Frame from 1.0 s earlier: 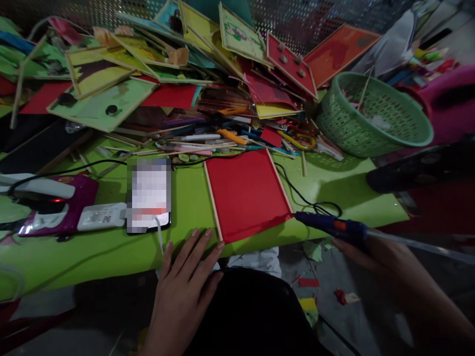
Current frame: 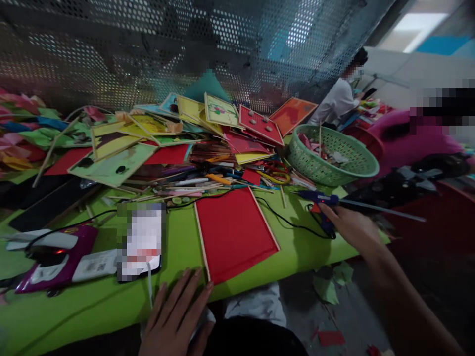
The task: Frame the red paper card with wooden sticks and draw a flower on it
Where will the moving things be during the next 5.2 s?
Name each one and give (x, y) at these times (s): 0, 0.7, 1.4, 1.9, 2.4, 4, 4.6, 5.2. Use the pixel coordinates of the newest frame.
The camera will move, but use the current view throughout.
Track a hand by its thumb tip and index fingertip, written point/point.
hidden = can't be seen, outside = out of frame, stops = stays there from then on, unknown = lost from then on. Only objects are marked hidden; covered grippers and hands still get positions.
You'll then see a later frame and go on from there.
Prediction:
thin wooden stick: hidden hidden (250, 261) (246, 268) (249, 260) (281, 196) (284, 198) (290, 201)
left hand: (202, 314)/(212, 285) (203, 283)/(214, 255) (201, 303)/(208, 270) (202, 306)/(211, 273) (203, 303)/(216, 272) (202, 288)/(213, 256) (206, 278)/(217, 250) (202, 281)/(211, 253)
right hand: (322, 205)/(330, 220) (269, 188)/(269, 191) (283, 259)/(272, 253) (279, 262)/(269, 259) (287, 242)/(280, 243) (317, 201)/(315, 204) (284, 192)/(287, 194) (283, 190)/(279, 191)

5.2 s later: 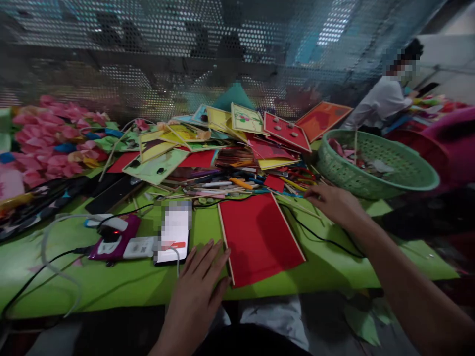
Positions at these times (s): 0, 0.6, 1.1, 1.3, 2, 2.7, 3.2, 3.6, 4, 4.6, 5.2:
thin wooden stick: hidden hidden hidden (293, 184) (292, 209) (277, 252) (260, 224) (255, 223) (244, 217) (230, 213) (215, 224)
orange-handled cutters: (240, 182) (240, 182) (240, 182) (240, 182) (240, 182) (240, 182) (240, 182) (240, 182) (237, 178) (251, 175) (262, 197)
left hand: (222, 276)/(232, 251) (228, 279)/(234, 255) (224, 278)/(233, 253) (225, 275)/(236, 252) (251, 250)/(257, 223) (255, 260)/(260, 247) (244, 237)/(250, 234) (243, 235)/(249, 233) (234, 229)/(242, 228) (222, 225)/(232, 223) (214, 221)/(219, 222)
right hand: (308, 198)/(304, 198) (248, 190)/(248, 191) (274, 182)/(273, 183) (304, 186)/(306, 188) (319, 217)/(318, 219) (298, 251)/(296, 254) (303, 185)/(298, 181) (294, 175)/(288, 170) (247, 184)/(239, 171) (250, 186)/(243, 176) (267, 213)/(256, 199)

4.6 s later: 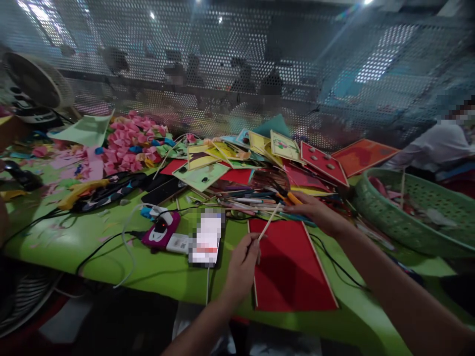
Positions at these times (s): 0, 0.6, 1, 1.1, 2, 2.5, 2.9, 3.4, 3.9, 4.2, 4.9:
thin wooden stick: (265, 228) (253, 235) (251, 233) (252, 233) (255, 243) (251, 233) (251, 238) (294, 270) (296, 302) (294, 304) (300, 295)
orange-handled cutters: (288, 197) (302, 220) (303, 237) (304, 236) (294, 234) (285, 207) (276, 205) stops
left hand: (258, 238)/(265, 240) (254, 232)/(255, 235) (260, 230)/(257, 232) (261, 230)/(258, 233) (269, 235)/(268, 236) (264, 230)/(263, 234) (261, 235)/(262, 235) (287, 279)/(280, 264) (253, 305)/(261, 301) (257, 307)/(265, 299) (257, 300)/(266, 294)
right hand: (286, 207)/(278, 196) (306, 237)/(292, 221) (310, 256)/(294, 239) (310, 257)/(293, 240) (296, 253)/(288, 241) (282, 221)/(281, 210) (271, 206)/(266, 199) (331, 276)/(319, 270) (338, 308)/(320, 302) (336, 310)/(319, 305) (362, 307)/(348, 297)

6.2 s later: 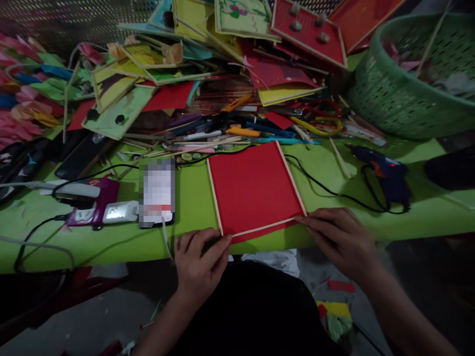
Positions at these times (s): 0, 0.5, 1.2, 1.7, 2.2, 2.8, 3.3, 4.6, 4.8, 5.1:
left hand: (222, 243)/(230, 237) (225, 244)/(230, 237) (230, 248)/(239, 236) (238, 245)/(239, 231) (243, 242)/(236, 230) (247, 253)/(248, 232) (253, 250)/(256, 229) (251, 252)/(256, 230) (253, 252)/(258, 229) (253, 248)/(256, 226)
right hand: (312, 228)/(296, 217) (311, 227)/(298, 220) (279, 236)/(272, 225) (276, 239)/(269, 231) (273, 235)/(269, 227) (275, 238)/(273, 226) (274, 238)/(271, 228) (309, 237)/(300, 223) (302, 236)/(294, 221) (301, 234)/(290, 221)

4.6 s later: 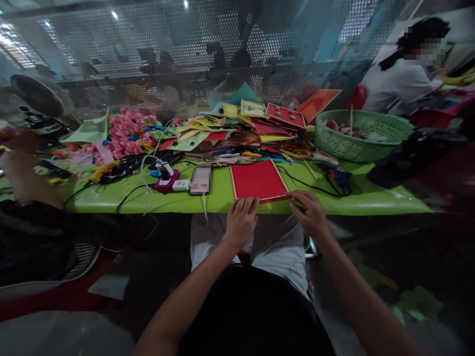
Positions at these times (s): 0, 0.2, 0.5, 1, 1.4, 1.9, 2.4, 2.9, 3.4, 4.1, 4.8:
left hand: (255, 215)/(258, 198) (257, 215)/(259, 198) (257, 214)/(259, 198) (257, 215)/(260, 198) (255, 216)/(258, 199) (251, 216)/(253, 200) (252, 217)/(252, 201) (239, 217)/(241, 202) (238, 216)/(241, 203) (238, 216)/(241, 202) (242, 217)/(246, 201)
right hand: (291, 202)/(285, 194) (288, 204)/(281, 194) (287, 204)/(280, 195) (287, 205)/(279, 196) (285, 206)/(275, 193) (273, 209)/(265, 199) (271, 208)/(267, 199) (257, 214)/(251, 202) (257, 215)/(251, 202) (257, 214)/(251, 201) (279, 214)/(275, 195)

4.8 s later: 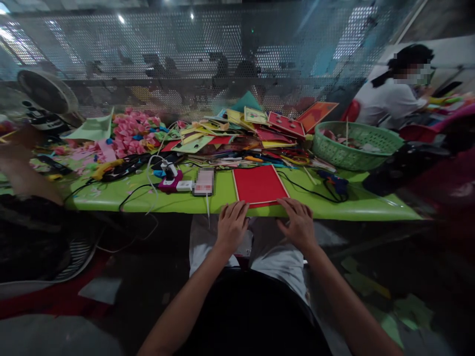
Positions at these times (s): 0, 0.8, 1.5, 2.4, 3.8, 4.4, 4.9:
red paper card with stick edges: (259, 186) (259, 186) (263, 197) (260, 195) (259, 196) (253, 183) (251, 174)
thin wooden stick: (262, 203) (262, 203) (278, 214) (261, 215) (261, 217) (254, 205) (247, 192)
thin wooden stick: hidden hidden hidden hidden hidden (261, 151) (254, 160)
left hand: (244, 219)/(249, 203) (244, 217)/(249, 204) (260, 229)/(268, 219) (235, 219)/(246, 211) (256, 191)/(252, 190) (252, 182)/(253, 181) (244, 162)/(246, 163)
right hand: (280, 217)/(277, 199) (281, 218)/(279, 201) (294, 219)/(291, 202) (283, 220)/(279, 213) (256, 164)/(256, 166) (274, 153)/(275, 154) (261, 154)/(259, 158)

